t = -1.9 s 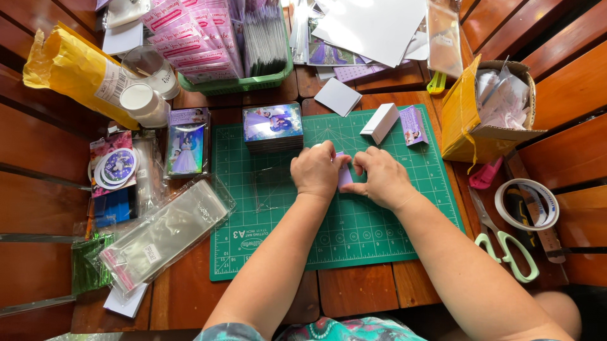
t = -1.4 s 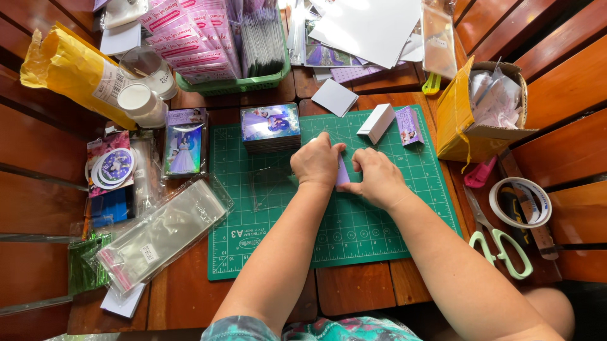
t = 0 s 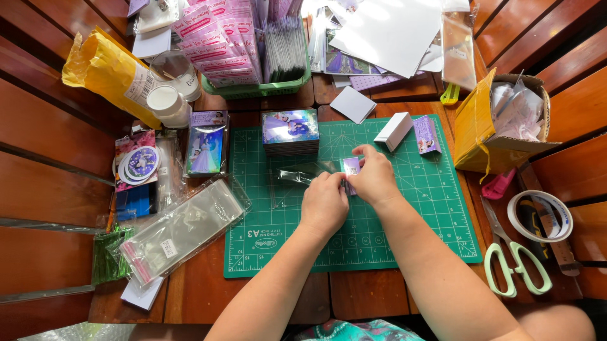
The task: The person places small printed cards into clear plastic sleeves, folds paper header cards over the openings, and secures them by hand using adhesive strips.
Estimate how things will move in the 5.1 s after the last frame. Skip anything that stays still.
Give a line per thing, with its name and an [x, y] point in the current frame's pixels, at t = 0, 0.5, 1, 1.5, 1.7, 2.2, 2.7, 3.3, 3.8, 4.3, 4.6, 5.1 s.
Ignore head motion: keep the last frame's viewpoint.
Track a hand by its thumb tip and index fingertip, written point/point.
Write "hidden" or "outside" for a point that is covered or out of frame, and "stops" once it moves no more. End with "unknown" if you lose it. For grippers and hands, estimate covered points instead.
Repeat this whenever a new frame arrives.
purple paper header card: [352, 172] [349, 203] [346, 239] [350, 242] [349, 242] [349, 243] [347, 245] [345, 245] [346, 245] [346, 244] [343, 245] [341, 221]
clear plastic sleeve: [305, 184] [327, 169] [343, 188] [346, 201] [345, 201] [346, 201] [344, 202] [343, 202] [344, 202] [345, 202] [345, 196] [351, 175]
holographic printed photo card: [290, 126] [290, 126] [290, 126] [290, 126] [287, 127] [297, 137] [300, 136] [385, 113] [360, 128] [357, 146] [349, 170] [354, 165]
left hand: [341, 189]/[342, 179] [338, 169]/[348, 174] [342, 155]/[343, 154] [340, 162]/[345, 159] [340, 160]/[344, 157] [342, 160]/[347, 158] [343, 161]/[347, 158] [343, 160]/[345, 156] [343, 161]/[332, 144] [343, 161]/[335, 144] [342, 160]/[334, 144] [353, 172]/[350, 165]
right hand: [350, 177]/[353, 154] [362, 165]/[353, 152] [322, 233]/[324, 218] [291, 144]/[292, 133] [290, 142]/[293, 134] [296, 156]/[301, 136] [296, 136]/[295, 122] [392, 112]/[406, 86] [368, 127]/[382, 103] [365, 139]/[368, 113] [350, 160]/[347, 136] [359, 147]/[359, 134]

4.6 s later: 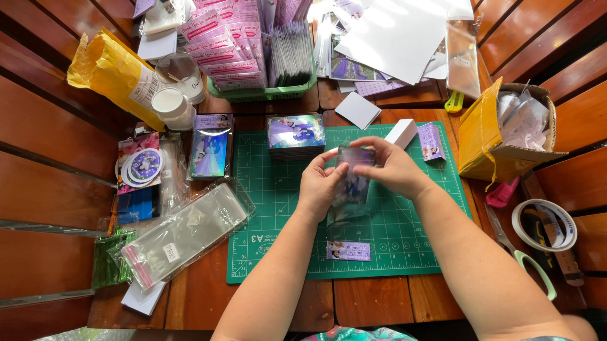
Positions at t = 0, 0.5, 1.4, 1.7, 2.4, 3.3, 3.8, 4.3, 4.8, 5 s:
purple paper header card: [348, 251] [347, 227] [353, 221] [353, 224] [353, 224] [352, 225] [355, 218] [358, 225] [361, 233] [363, 233]
clear plastic sleeve: [350, 201] [357, 180] [355, 179] [355, 180] [355, 182] [355, 183] [351, 177] [360, 181] [361, 187] [362, 189]
holographic printed photo card: [354, 175] [359, 171] [355, 177] [355, 178] [354, 185] [355, 187] [350, 181] [360, 187] [361, 193] [362, 193]
left hand: [347, 165]/[340, 149] [359, 177]/[356, 170] [357, 172]/[354, 167] [356, 171]/[356, 165] [356, 171]/[356, 163] [358, 173]/[358, 163] [350, 166]/[349, 156] [360, 172]/[359, 162] [351, 162]/[355, 160] [348, 163]/[351, 158]
right hand: [356, 166]/[353, 142] [366, 153]/[365, 139] [360, 159]/[361, 147] [358, 157]/[358, 148] [354, 164]/[355, 155] [351, 165]/[353, 157] [362, 166]/[361, 146] [374, 162]/[373, 149] [368, 163]/[368, 157] [369, 164]/[368, 157]

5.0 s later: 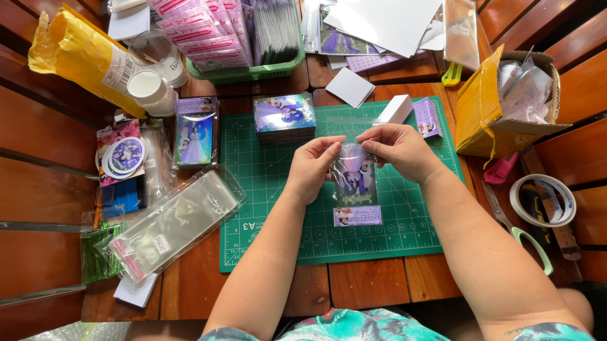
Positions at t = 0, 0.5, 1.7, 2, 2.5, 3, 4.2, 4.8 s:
purple paper header card: [358, 216] [359, 212] [360, 212] [356, 164] [348, 139] [360, 142] [343, 120] [342, 118]
clear plastic sleeve: [356, 170] [355, 172] [357, 169] [368, 128] [360, 193] [356, 189] [349, 172] [349, 172]
holographic printed photo card: [356, 175] [355, 173] [357, 172] [365, 138] [356, 179] [356, 180] [348, 160] [347, 160]
left hand: [341, 144]/[344, 138] [336, 143]/[341, 137] [340, 144]/[344, 136] [326, 132]/[335, 145] [341, 138]/[342, 147] [352, 143]/[351, 152] [344, 149]/[338, 133] [343, 148]/[337, 132]
right hand: [362, 144]/[361, 137] [359, 142]/[359, 137] [362, 145]/[361, 138] [385, 123]/[387, 117] [386, 201]/[372, 200] [373, 150]/[378, 127] [362, 196]/[367, 153] [364, 191]/[366, 155]

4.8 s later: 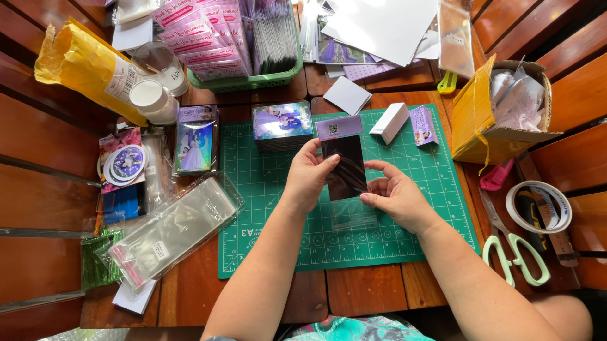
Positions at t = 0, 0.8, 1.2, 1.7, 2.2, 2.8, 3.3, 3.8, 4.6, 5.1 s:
purple paper header card: [339, 127] [338, 128] [338, 128] [342, 127] [345, 143] stops
clear plastic sleeve: [346, 179] [347, 178] [347, 179] [349, 179] [352, 188] stops
holographic printed photo card: [344, 168] [345, 169] [345, 169] [348, 167] [351, 177] stops
left hand: [340, 156]/[334, 141] [334, 153]/[333, 143] [334, 153]/[333, 143] [337, 146]/[337, 141] [340, 159]/[328, 147] [362, 197]/[351, 154] [355, 224]/[351, 154] stops
right hand: [361, 199]/[363, 163] [362, 201]/[365, 165] [363, 201]/[367, 165] [365, 198]/[377, 161] [367, 204]/[365, 185] [378, 226]/[373, 212] [361, 233]/[362, 231] [364, 232]/[361, 229] [534, 105]/[520, 107] [561, 84]/[538, 93]

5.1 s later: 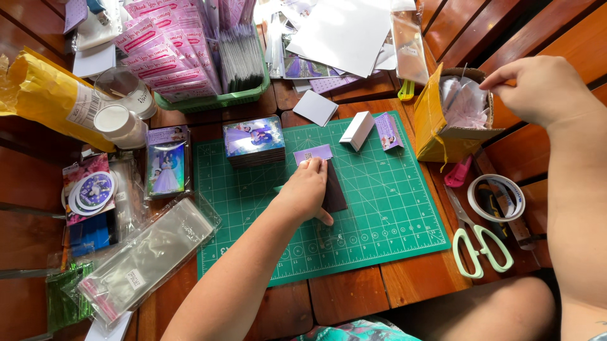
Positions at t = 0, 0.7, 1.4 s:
right hand: [500, 86]/[483, 95] [351, 211]/[349, 201] [360, 222]/[347, 221]

